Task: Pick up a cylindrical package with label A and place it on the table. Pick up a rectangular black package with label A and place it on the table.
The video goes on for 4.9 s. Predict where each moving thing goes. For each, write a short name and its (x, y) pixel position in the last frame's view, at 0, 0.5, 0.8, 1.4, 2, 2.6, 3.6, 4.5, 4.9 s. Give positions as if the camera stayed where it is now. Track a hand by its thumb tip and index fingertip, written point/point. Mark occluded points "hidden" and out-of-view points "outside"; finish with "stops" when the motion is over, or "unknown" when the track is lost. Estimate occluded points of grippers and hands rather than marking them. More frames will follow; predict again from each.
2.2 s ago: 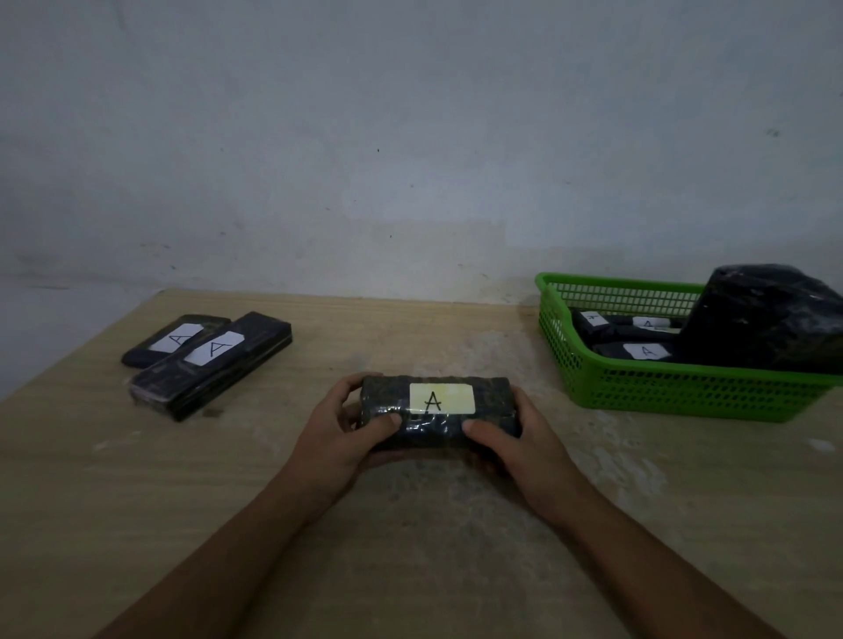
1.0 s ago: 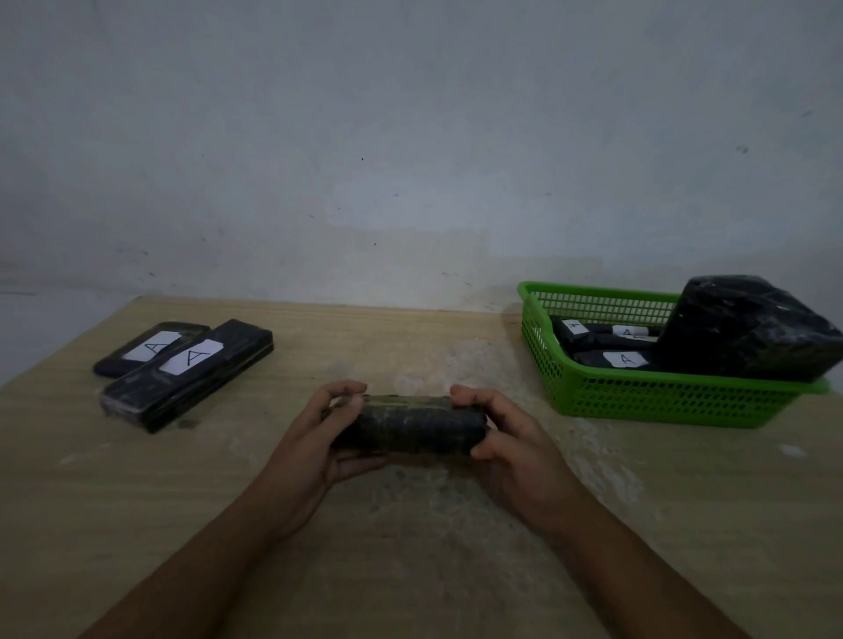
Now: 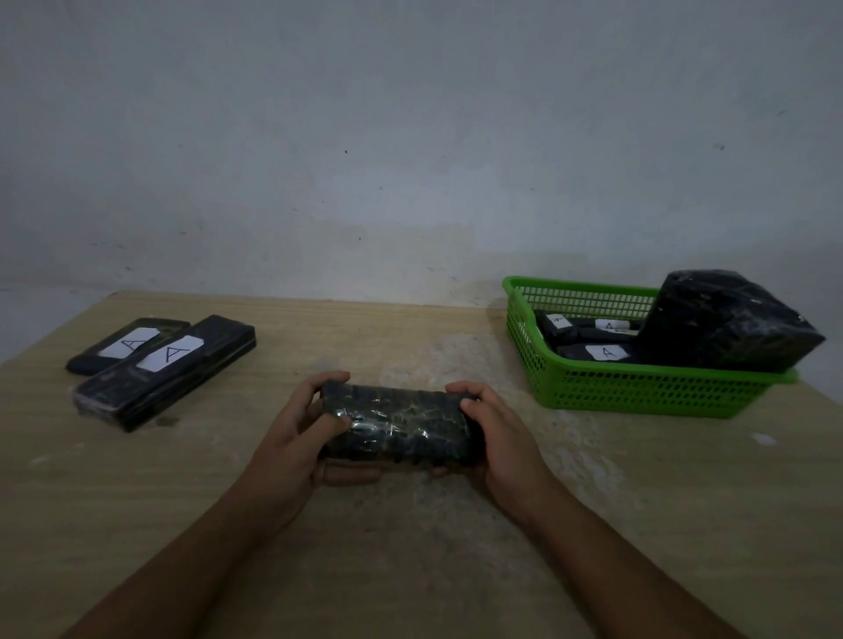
rounded black package with yellow A label: (400, 426) (396, 435) (394, 438) (408, 417) (620, 449) (808, 489) stops
long rectangular black package with white A label: (167, 369) (167, 369) (167, 369) (167, 369) hidden hidden hidden (157, 364) (131, 348)
left hand: (342, 421)/(354, 381) (336, 405)/(356, 411) (339, 401)/(366, 414) (370, 414)/(374, 402) (624, 489)/(606, 440) (827, 517)/(795, 471) (645, 450)/(650, 432) (143, 393)/(58, 376) (136, 384)/(84, 348)
right hand: (460, 404)/(443, 395) (453, 400)/(431, 406) (455, 407)/(435, 411) (461, 405)/(450, 405) (734, 472)/(706, 430) outside (718, 406)/(715, 400) (218, 381)/(236, 360) (233, 339)/(264, 342)

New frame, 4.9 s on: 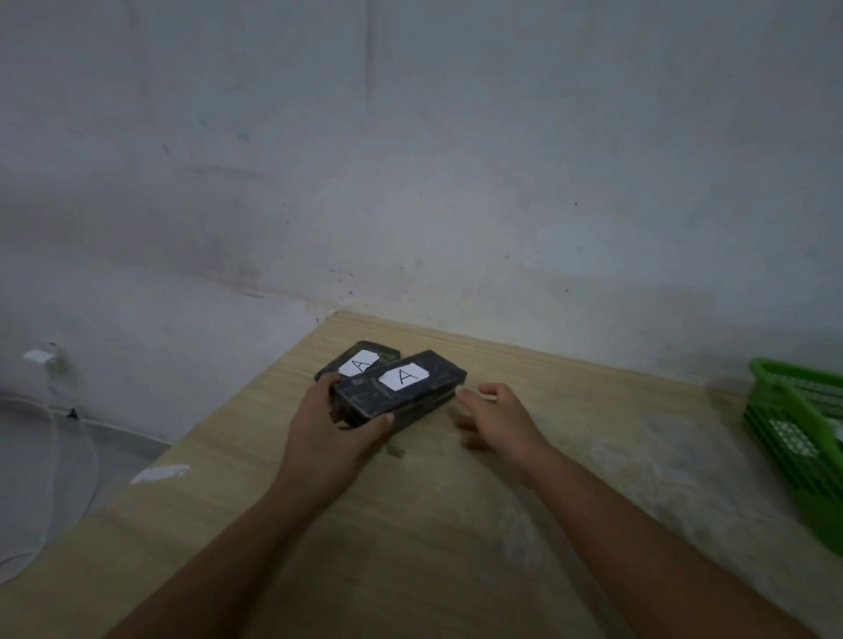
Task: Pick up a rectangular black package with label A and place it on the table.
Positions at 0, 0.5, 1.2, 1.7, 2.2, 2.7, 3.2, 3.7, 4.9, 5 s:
long rectangular black package with white A label: (400, 387) (600, 451) (713, 541) (716, 579) (711, 570) (711, 567) (749, 582) (721, 546) (721, 582) (721, 586)
left hand: (395, 420)/(355, 376) (515, 477)/(481, 391) (583, 503)/(580, 453) (569, 494)/(583, 483) (574, 499)/(576, 477) (600, 546)/(577, 467) (635, 558)/(596, 457) (627, 525)/(584, 471) (591, 524)/(596, 489) (588, 500)/(593, 496)
right hand: (460, 386)/(477, 389) (660, 472)/(638, 464) (769, 587)/(757, 491) (778, 535)/(749, 545) (754, 545)/(744, 539) (727, 560)/(747, 517) (782, 516)/(766, 513) (791, 526)/(745, 513) (762, 532)/(760, 538) (756, 533)/(756, 538)

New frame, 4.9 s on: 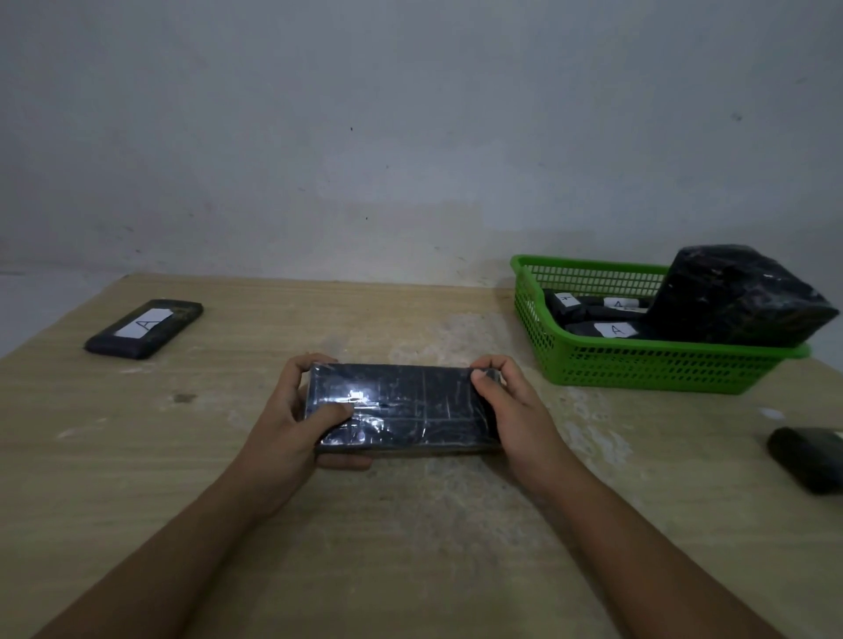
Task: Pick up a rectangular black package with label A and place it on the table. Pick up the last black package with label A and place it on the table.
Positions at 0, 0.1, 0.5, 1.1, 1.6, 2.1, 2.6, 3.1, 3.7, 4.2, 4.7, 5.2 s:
long rectangular black package with white A label: (403, 407) (403, 410) (403, 419) (390, 391) (404, 409) (438, 399) (576, 427) (665, 430) (668, 417) (684, 416) stops
left hand: (345, 402)/(341, 372) (338, 383)/(340, 378) (343, 379)/(342, 379) (352, 405)/(297, 335) (382, 436)/(338, 346) (364, 371)/(366, 361) (555, 452)/(505, 395) (659, 466)/(611, 400) (649, 441)/(611, 381) (492, 404)/(478, 386) (167, 363)/(147, 347) (148, 343)/(118, 320)
right hand: (474, 374)/(469, 377) (471, 375)/(467, 378) (447, 377)/(471, 386) (447, 384)/(460, 398) (440, 392)/(430, 409) (476, 437)/(468, 389) (640, 484)/(647, 416) (731, 462)/(735, 408) (740, 442)/(740, 397) (552, 404)/(546, 370) (254, 365)/(257, 347) (198, 314)/(195, 309)

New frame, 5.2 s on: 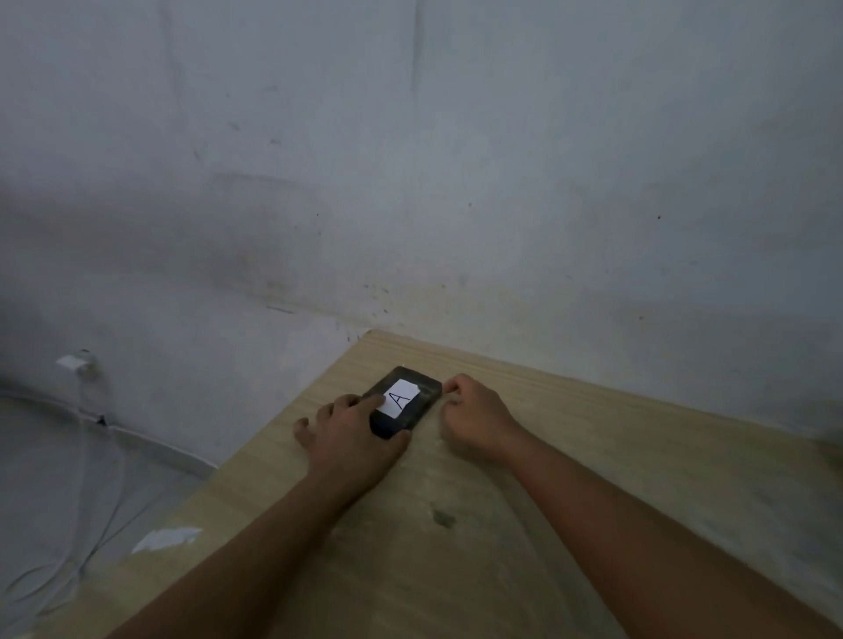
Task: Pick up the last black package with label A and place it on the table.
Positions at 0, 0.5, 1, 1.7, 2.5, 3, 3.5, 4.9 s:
small flat black package with white A label: (400, 399) (482, 434) outside outside outside outside outside outside
left hand: (407, 431)/(378, 394) (459, 467)/(456, 411) outside/(715, 561) outside/(821, 627) outside outside outside/(771, 600) outside
right hand: (451, 405)/(444, 394) (529, 432)/(536, 415) outside outside outside outside outside outside

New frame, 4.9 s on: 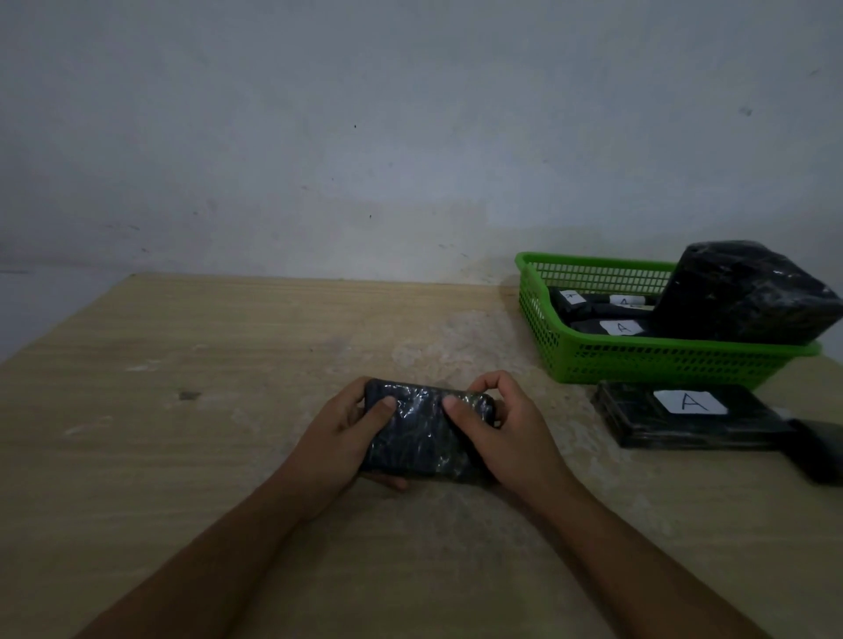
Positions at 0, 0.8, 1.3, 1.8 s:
small flat black package with white A label: (427, 430) (421, 410) (450, 397) (588, 449)
left hand: (393, 400)/(405, 398) (399, 408)/(390, 380) (389, 393)/(415, 389) (609, 525)/(579, 449)
right hand: (450, 400)/(466, 399) (441, 435)/(462, 369) (489, 408)/(487, 375) (645, 485)/(639, 429)

